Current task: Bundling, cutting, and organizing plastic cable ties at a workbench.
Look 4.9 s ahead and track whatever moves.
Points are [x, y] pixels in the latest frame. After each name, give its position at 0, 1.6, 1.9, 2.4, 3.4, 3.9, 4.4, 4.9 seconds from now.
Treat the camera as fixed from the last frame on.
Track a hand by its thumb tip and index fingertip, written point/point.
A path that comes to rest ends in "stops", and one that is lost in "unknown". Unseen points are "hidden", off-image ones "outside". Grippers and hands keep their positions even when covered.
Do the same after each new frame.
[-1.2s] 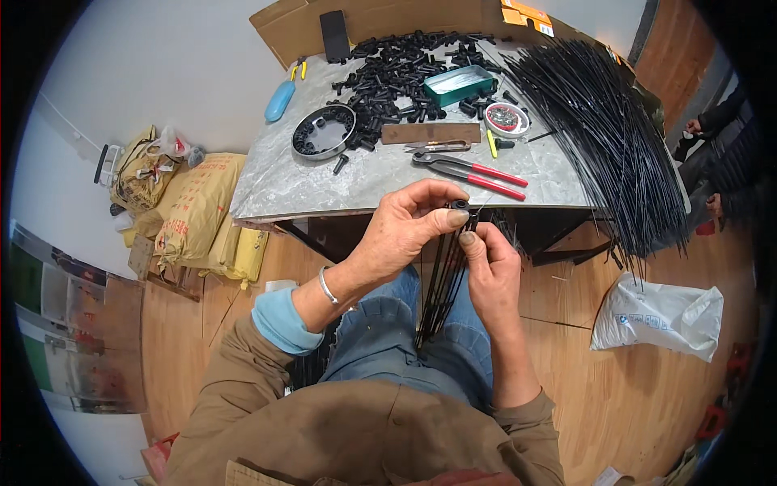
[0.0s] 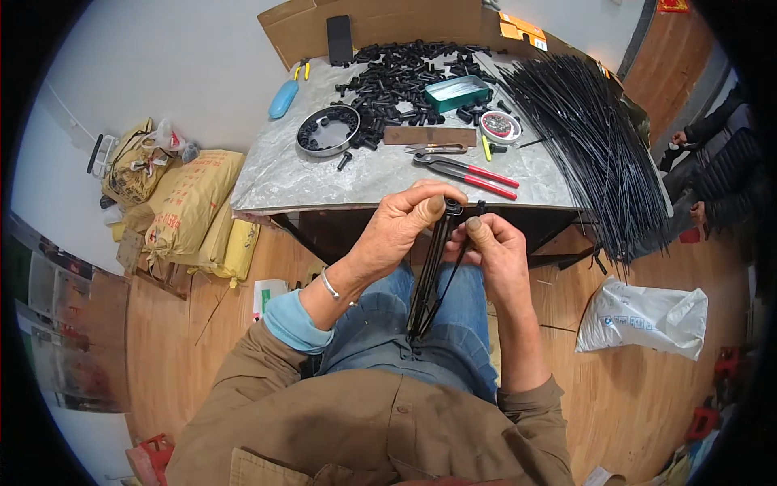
wired bundle of black ribs with hub: [435, 270] [425, 282] [426, 283] [427, 282] [419, 278] [420, 283] [423, 285] [415, 279]
left hand: [441, 203]/[461, 204] [413, 226]/[436, 215] [413, 231]/[440, 221] [417, 229]/[442, 219] [422, 216]/[436, 202] [427, 226]/[436, 209] [430, 223]/[442, 212] [407, 211]/[434, 211]
right hand: [470, 219]/[461, 230] [442, 221]/[439, 233] [443, 222]/[441, 235] [445, 224]/[443, 237] [435, 237]/[430, 235] [437, 238]/[435, 236] [441, 244]/[441, 240] [443, 235]/[437, 236]

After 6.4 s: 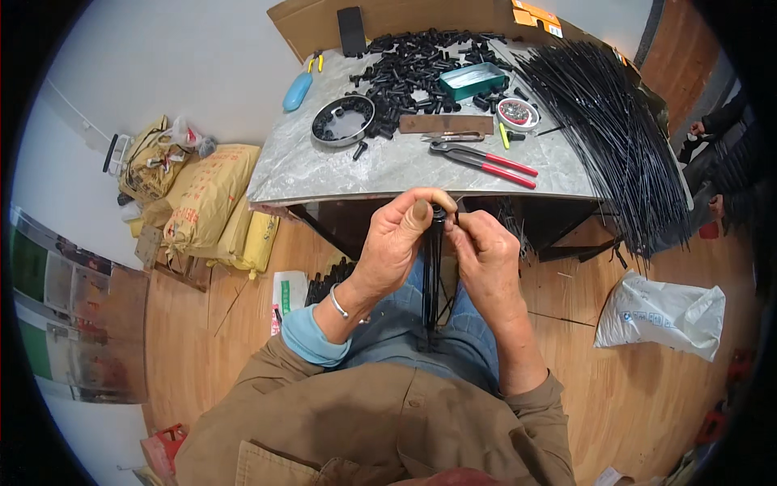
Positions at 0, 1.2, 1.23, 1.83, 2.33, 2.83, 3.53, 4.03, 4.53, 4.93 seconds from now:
wired bundle of black ribs with hub: [431, 275] [435, 272] [437, 272] [428, 275] [429, 266] [424, 272] [416, 263] [409, 277] [411, 272] [411, 268]
red-handled pincers: [482, 160] [482, 160] [482, 160] [482, 160] [482, 160] [482, 160] [482, 160] [482, 160] [480, 158] [499, 173]
left hand: [421, 206]/[450, 209] [435, 198]/[466, 207] [436, 195]/[467, 202] [450, 206]/[450, 197] [442, 205]/[447, 201] [447, 219]/[445, 220] [403, 173]/[417, 192] [361, 194]/[389, 233] [371, 191]/[400, 230] [387, 198]/[418, 228]
right hand: [454, 227]/[456, 223] [455, 229]/[455, 236] [455, 226]/[454, 234] [443, 219]/[449, 234] [445, 230]/[443, 229] [442, 231]/[439, 226] [452, 218]/[447, 217] [472, 186]/[480, 176] [493, 174]/[509, 167] [510, 190]/[512, 196]

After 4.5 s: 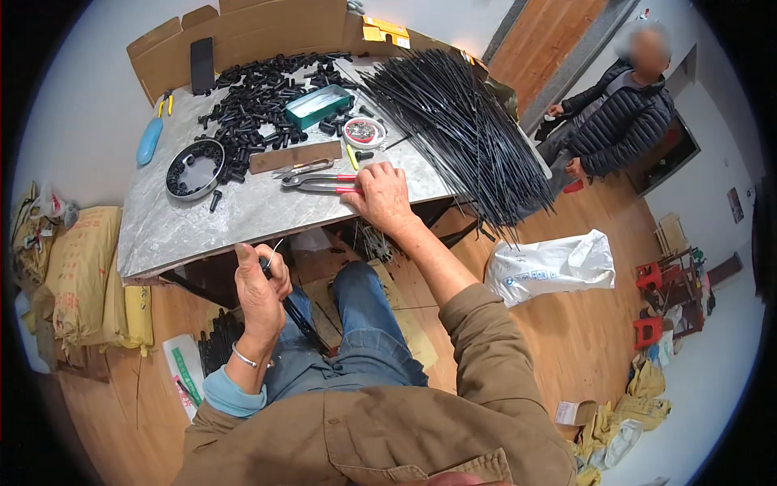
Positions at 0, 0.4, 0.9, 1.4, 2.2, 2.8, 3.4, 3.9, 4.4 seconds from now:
wired bundle of black ribs with hub: [295, 313] [294, 309] [295, 341] [294, 340] [291, 339] [289, 340] [297, 343] stops
red-handled pincers: [333, 183] [352, 198] [327, 330] [329, 329] [313, 315] [336, 335] [311, 255] [342, 275] [334, 302]
left hand: [237, 244]/[272, 275] [253, 247]/[288, 269] [260, 246]/[314, 267] [272, 258]/[310, 273] [274, 241]/[299, 265] [263, 235]/[295, 267] [280, 239]/[308, 272] [272, 235]/[309, 255] [282, 234]/[317, 256]
right hand: [347, 194]/[361, 184] [367, 208]/[370, 213] [371, 337]/[376, 326] [381, 334]/[374, 324] [323, 339]/[330, 330] [367, 344]/[367, 328] [315, 261]/[331, 257] [382, 276]/[377, 259] [371, 312]/[368, 297]

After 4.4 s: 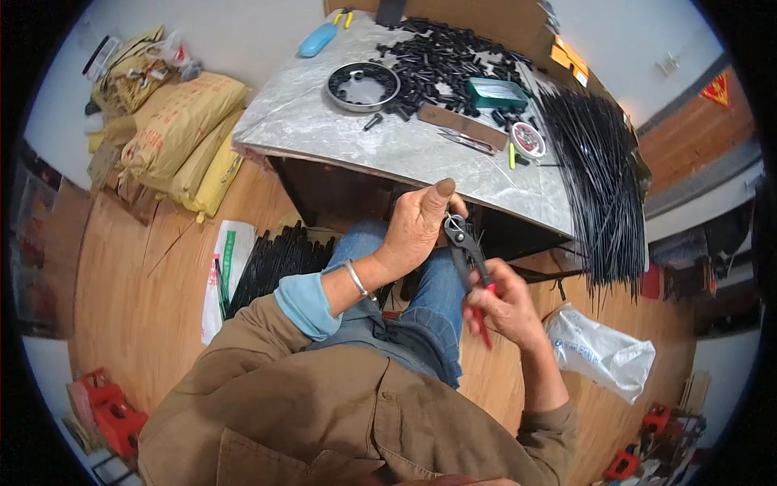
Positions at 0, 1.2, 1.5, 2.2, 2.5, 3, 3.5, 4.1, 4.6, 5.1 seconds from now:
wired bundle of black ribs with hub: [396, 287] [380, 287] [383, 284] [382, 280] [384, 271] [399, 250] [389, 240] [398, 242] [391, 273] [391, 299]
red-handled pincers: [471, 270] [477, 273] [461, 281] [458, 287] [474, 268] [526, 128] [520, 126] [544, 125] [488, 190] [465, 192]
left hand: [449, 185]/[457, 223] [428, 192]/[440, 234] [427, 191]/[442, 235] [433, 187]/[441, 242] [414, 166]/[439, 216] [422, 160]/[448, 208] [415, 153]/[443, 202] [413, 158]/[445, 201] [439, 187]/[462, 183] [430, 214]/[444, 190]
right hand: [474, 298]/[478, 283] [482, 318]/[482, 299] [464, 303]/[453, 302] [454, 295]/[449, 322] [467, 272]/[466, 270] [529, 137]/[535, 135] [523, 136]/[531, 134] [532, 124]/[534, 135] [474, 182]/[467, 205] [451, 185]/[449, 192]

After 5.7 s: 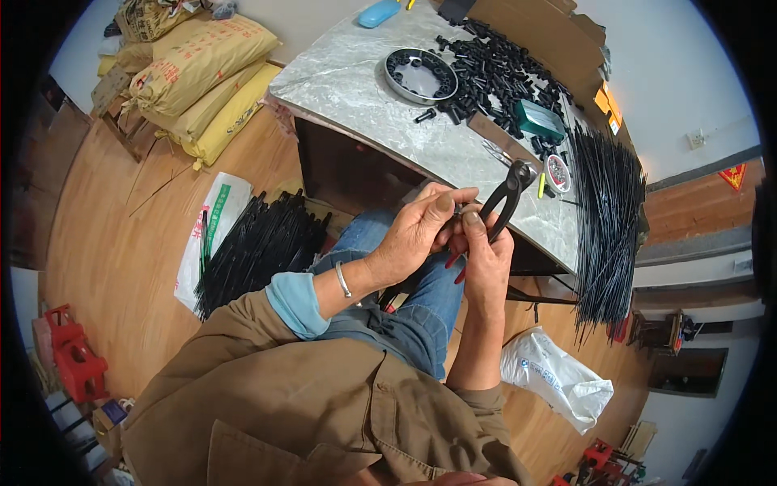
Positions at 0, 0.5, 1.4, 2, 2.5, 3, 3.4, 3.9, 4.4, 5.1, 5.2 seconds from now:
wired bundle of black ribs with hub: [401, 287] [399, 286] [396, 290] [389, 275] [399, 282] [396, 287] [396, 283] [410, 274] [327, 145] [291, 225] [291, 225]
red-handled pincers: [494, 217] [496, 214] [487, 222] [472, 280] [495, 299] [481, 297] [488, 301] [487, 269] [511, 188] stops
left hand: [449, 196]/[474, 197] [451, 197]/[476, 199] [450, 196]/[475, 205] [443, 166]/[463, 222] [466, 187]/[474, 247] [467, 195]/[463, 252] [462, 192]/[462, 244] [471, 186]/[474, 236] [319, 41]/[347, 51] [294, 225]/[279, 203] [300, 226]/[285, 204]
right hand: [471, 210]/[460, 219] [472, 208]/[460, 215] [466, 212]/[457, 213] [467, 290]/[452, 262] [484, 309]/[462, 297] [461, 301]/[464, 311] [472, 300]/[463, 301] [471, 277]/[483, 281] [490, 185]/[508, 184] [599, 213]/[611, 215] [597, 213]/[609, 215]

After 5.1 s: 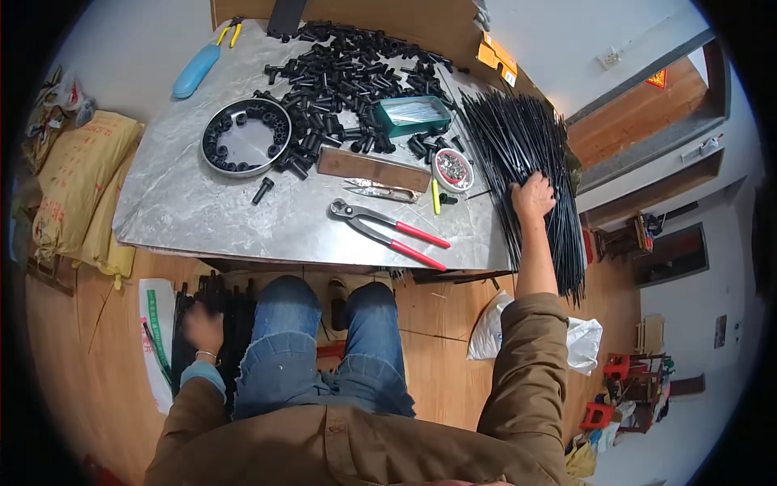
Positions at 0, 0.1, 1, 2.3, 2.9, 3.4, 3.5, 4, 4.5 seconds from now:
loose bunch of black ribs: [527, 188] [526, 186] [478, 247] [298, 113] [381, 143] [418, 167] [416, 169] [369, 145] [358, 147]
left hand: [218, 317]/[196, 302] [223, 316]/[201, 300] [445, 235]/[487, 218] [278, 0]/[338, 32] [370, 37]/[401, 67] [378, 55]/[397, 107] [391, 57]/[409, 113] [400, 75]/[416, 90] [397, 89]/[408, 106]
right hand: [518, 182]/[533, 178] [517, 181]/[531, 179] [441, 225]/[457, 222] [296, 217]/[294, 226] [378, 292]/[364, 286] [415, 274]/[405, 285] [410, 277]/[400, 286] [407, 254]/[393, 243] [417, 238]/[424, 219]

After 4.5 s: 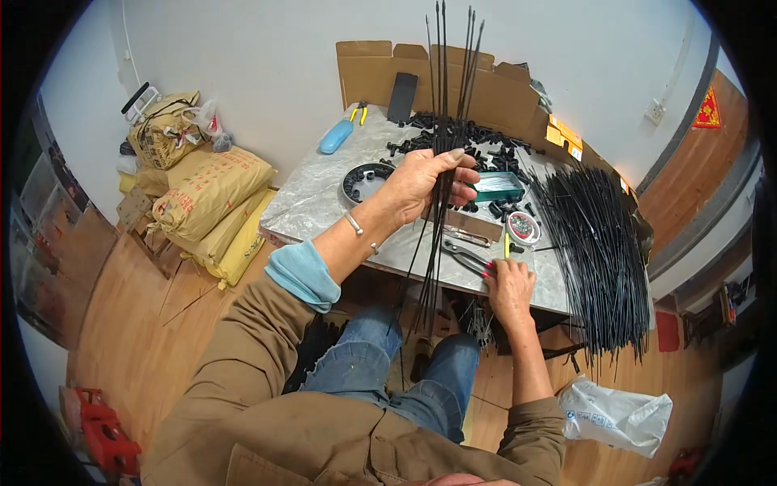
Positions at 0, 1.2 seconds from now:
loose bunch of black ribs: [442, 185] [453, 245]
left hand: [461, 153]/[472, 165] [451, 278]/[460, 279]
right hand: [491, 279]/[498, 264] [479, 233]/[477, 195]

